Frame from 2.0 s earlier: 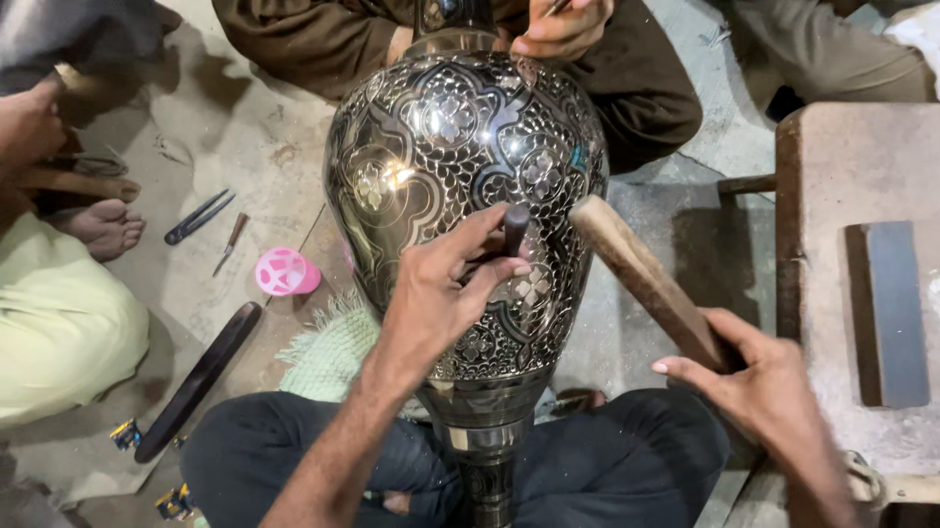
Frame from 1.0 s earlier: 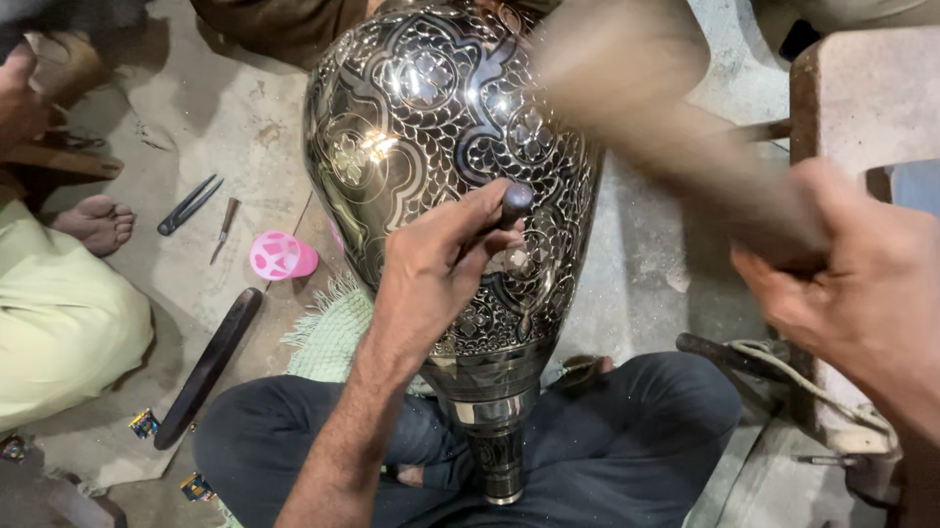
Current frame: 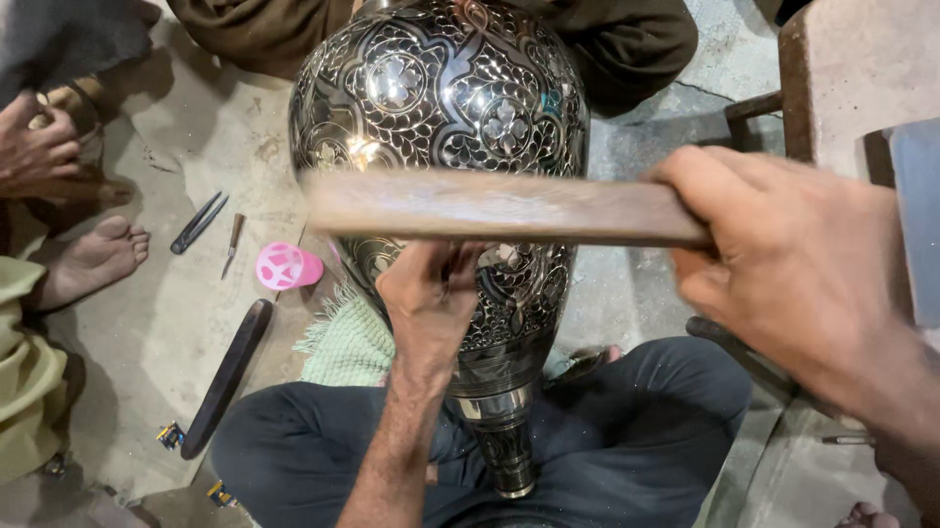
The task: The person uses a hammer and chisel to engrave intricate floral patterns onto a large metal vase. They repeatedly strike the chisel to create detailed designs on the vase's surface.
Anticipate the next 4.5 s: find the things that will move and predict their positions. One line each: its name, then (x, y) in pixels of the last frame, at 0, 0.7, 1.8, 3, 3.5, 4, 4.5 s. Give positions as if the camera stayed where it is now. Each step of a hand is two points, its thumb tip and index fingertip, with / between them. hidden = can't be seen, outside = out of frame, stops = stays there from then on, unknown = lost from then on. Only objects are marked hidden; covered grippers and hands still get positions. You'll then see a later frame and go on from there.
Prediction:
wooden mallet stick: (529, 208) (542, 197) (581, 197) (470, 254) (477, 255) (511, 236) (528, 216)
dark metal chisel: (452, 260) (462, 251) (471, 233) (445, 303) (451, 298) (450, 279) (462, 267)
left hand: (465, 240)/(460, 229) (476, 241)/(484, 218) (480, 240)/(481, 209) (459, 270)/(455, 271) (464, 261)/(459, 255) (470, 262)/(468, 264) (467, 266)/(457, 243)
right hand: (682, 238)/(680, 196) (689, 196)/(686, 190) (711, 229)/(714, 183) (653, 229)/(651, 212) (641, 197)/(645, 212) (645, 199)/(645, 204) (676, 210)/(676, 205)

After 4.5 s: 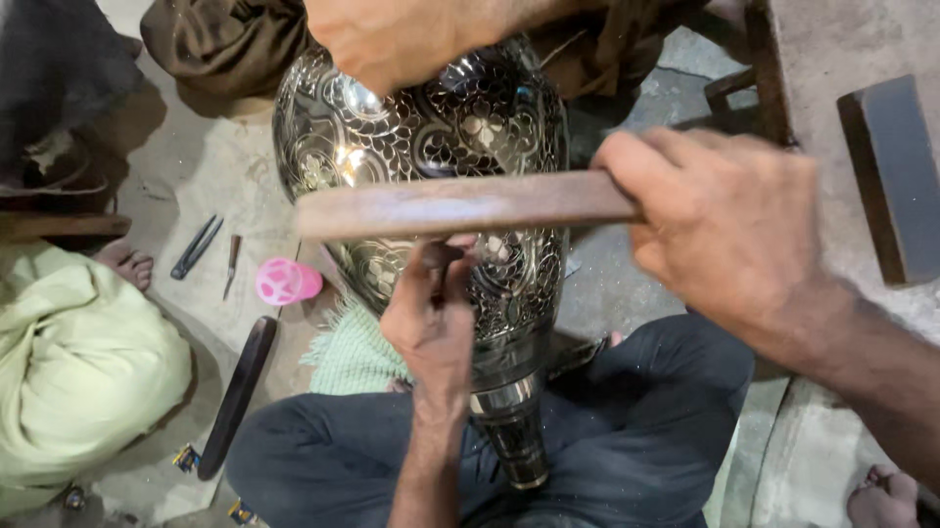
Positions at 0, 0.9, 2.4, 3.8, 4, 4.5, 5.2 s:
wooden mallet stick: (492, 202) (423, 251) (512, 200) (467, 280) (499, 243) (545, 196) (442, 281)
dark metal chisel: (439, 261) (434, 296) (450, 256) (435, 251) (440, 291) (423, 263) (439, 323)
left hand: (445, 259)/(432, 237) (446, 266)/(441, 259) (462, 260)/(446, 240) (457, 266)/(445, 241) (451, 264)/(446, 257) (450, 262)/(422, 245) (454, 265)/(425, 244)
right hand: (635, 182)/(632, 176) (587, 198)/(573, 186) (654, 180)/(647, 165) (593, 193)/(593, 195) (620, 200)/(614, 192) (641, 244)/(665, 199) (598, 277)/(608, 245)

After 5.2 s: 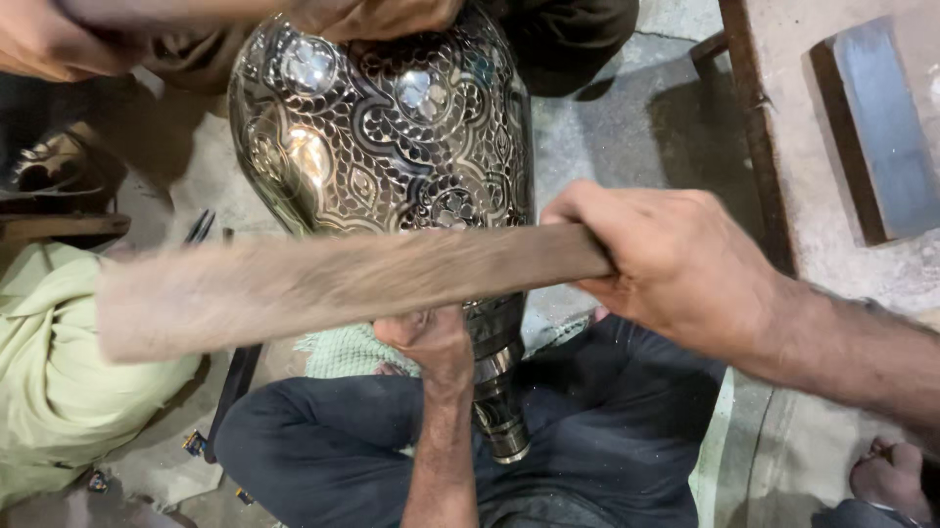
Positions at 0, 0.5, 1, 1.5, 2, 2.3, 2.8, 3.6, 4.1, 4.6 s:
wooden mallet stick: (411, 274) (470, 260) (422, 275) (449, 257) (546, 179) (453, 242) (595, 199) (599, 258) (605, 220) (611, 252)
dark metal chisel: (421, 317) (425, 299) (423, 315) (424, 302) (417, 248) (425, 290) (255, 225) (461, 214) (473, 209) (484, 209)
left hand: (434, 257)/(404, 238) (435, 260)/(412, 239) (430, 267)/(425, 262) (431, 263)/(425, 244) (435, 251)/(421, 232) (437, 254)/(427, 247) (301, 231)/(265, 203) (450, 234)/(477, 184) (447, 223)/(483, 185) (463, 230)/(497, 187)
right hand: (569, 263)/(577, 229) (581, 257)/(581, 230) (583, 237)/(582, 216) (588, 196)/(579, 197) (624, 173)/(629, 163) (600, 184)/(598, 191) (625, 292)/(644, 246) (614, 327)/(634, 294) (620, 297)/(640, 271) (616, 328)/(637, 291)

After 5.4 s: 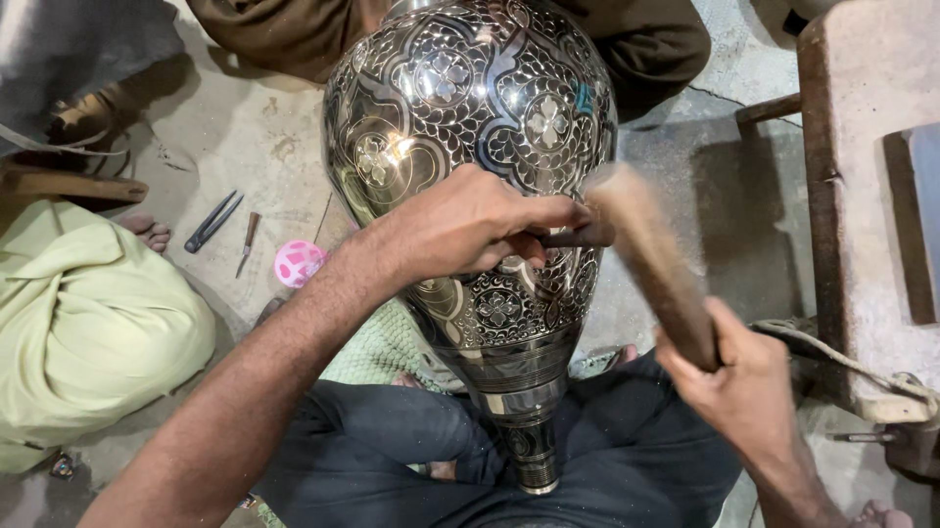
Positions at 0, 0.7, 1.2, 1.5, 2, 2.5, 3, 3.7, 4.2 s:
wooden mallet stick: (658, 267) (740, 256) (656, 260) (757, 278) (654, 267) (791, 264) (678, 258) (666, 276) (659, 243)
dark metal chisel: (567, 239) (566, 245) (567, 245) (566, 246) (560, 228) (571, 230) (574, 236) (573, 238) (570, 212)
left hand: (543, 252)/(588, 216) (523, 243)/(588, 222) (524, 247)/(583, 225) (525, 240)/(579, 228) (538, 233)/(582, 207) (540, 237)/(589, 207) (536, 238)/(592, 212) (516, 238)/(596, 216) (547, 236)/(584, 198)
right hand: (654, 340)/(676, 322) (653, 325)/(681, 313) (659, 325)/(688, 311) (661, 325)/(691, 326) (651, 330)/(677, 306) (645, 325)/(673, 308) (643, 330)/(666, 327) (658, 324)/(684, 309) (654, 318)/(676, 293)

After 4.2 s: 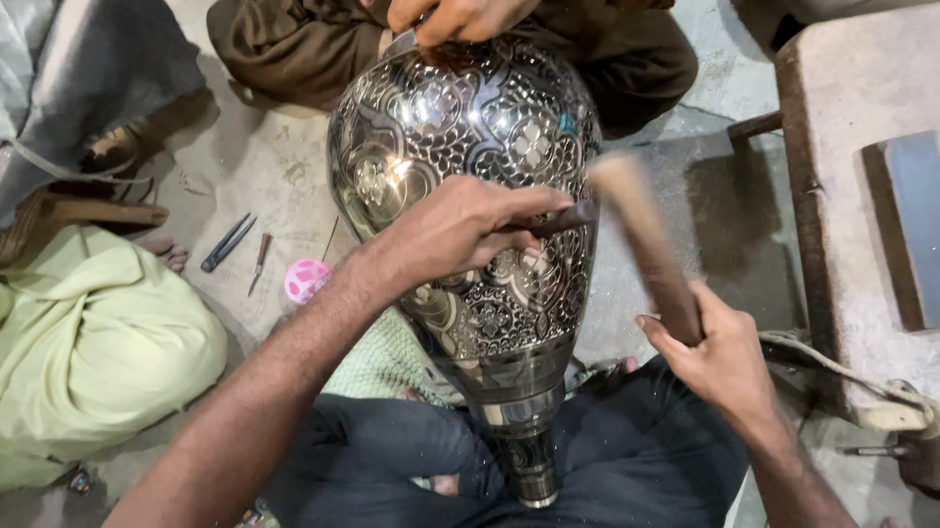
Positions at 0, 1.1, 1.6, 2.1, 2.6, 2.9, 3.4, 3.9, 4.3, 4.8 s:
wooden mallet stick: (651, 249) (650, 238) (659, 189) (695, 159) (707, 171) (638, 192) (654, 197) (659, 206) (636, 228) (750, 190)
dark metal chisel: (558, 220) (564, 191) (565, 189) (566, 189) (568, 195) (570, 196) (568, 194) (577, 191) stops
left hand: (537, 243)/(570, 206) (552, 213)/(578, 170) (550, 212)/(568, 171) (546, 213)/(561, 185) (541, 207)/(569, 180) (541, 214)/(576, 177) (558, 217)/(581, 176) (559, 222)/(584, 177) (565, 225)/(583, 182) (557, 215)/(585, 179)
right hand: (648, 323)/(669, 298) (672, 313)/(681, 289) (689, 251)/(700, 234) (685, 247)/(693, 230) (677, 245)/(690, 230) (675, 246)/(690, 231) (677, 268)/(687, 242) (685, 272)/(698, 248) (665, 284)/(679, 265) (674, 268)/(690, 256)

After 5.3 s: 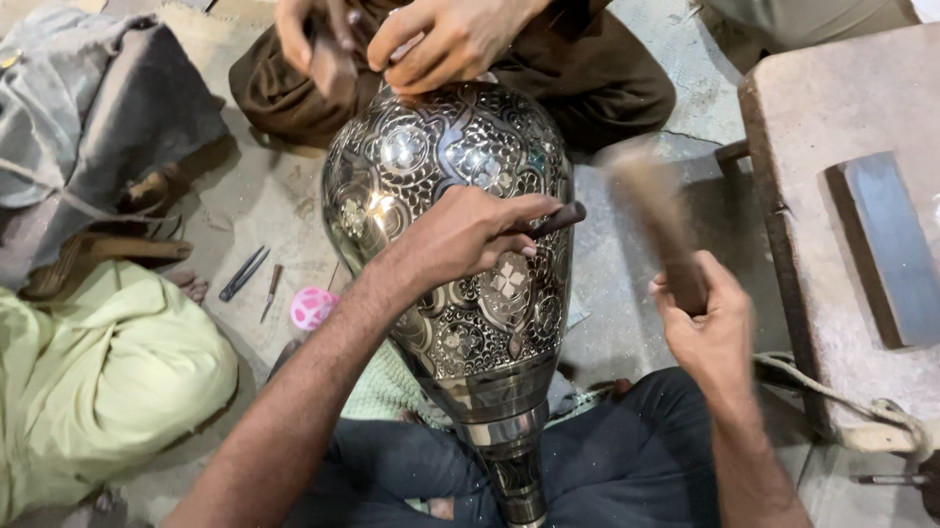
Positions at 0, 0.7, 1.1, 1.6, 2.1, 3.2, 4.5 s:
wooden mallet stick: (658, 227) (641, 243) (623, 254) (639, 238) (626, 267) (657, 215) (632, 237)
left hand: (520, 231)/(557, 208) (527, 236)/(563, 209) (535, 238)/(562, 205) (540, 250)/(562, 210) (545, 245)/(571, 216) stops
right hand: (657, 287)/(665, 284) (670, 293)/(680, 275) (658, 312)/(664, 289) (657, 292)/(672, 278) (604, 346)/(620, 326) (627, 303)/(646, 292) (614, 315)/(628, 295)

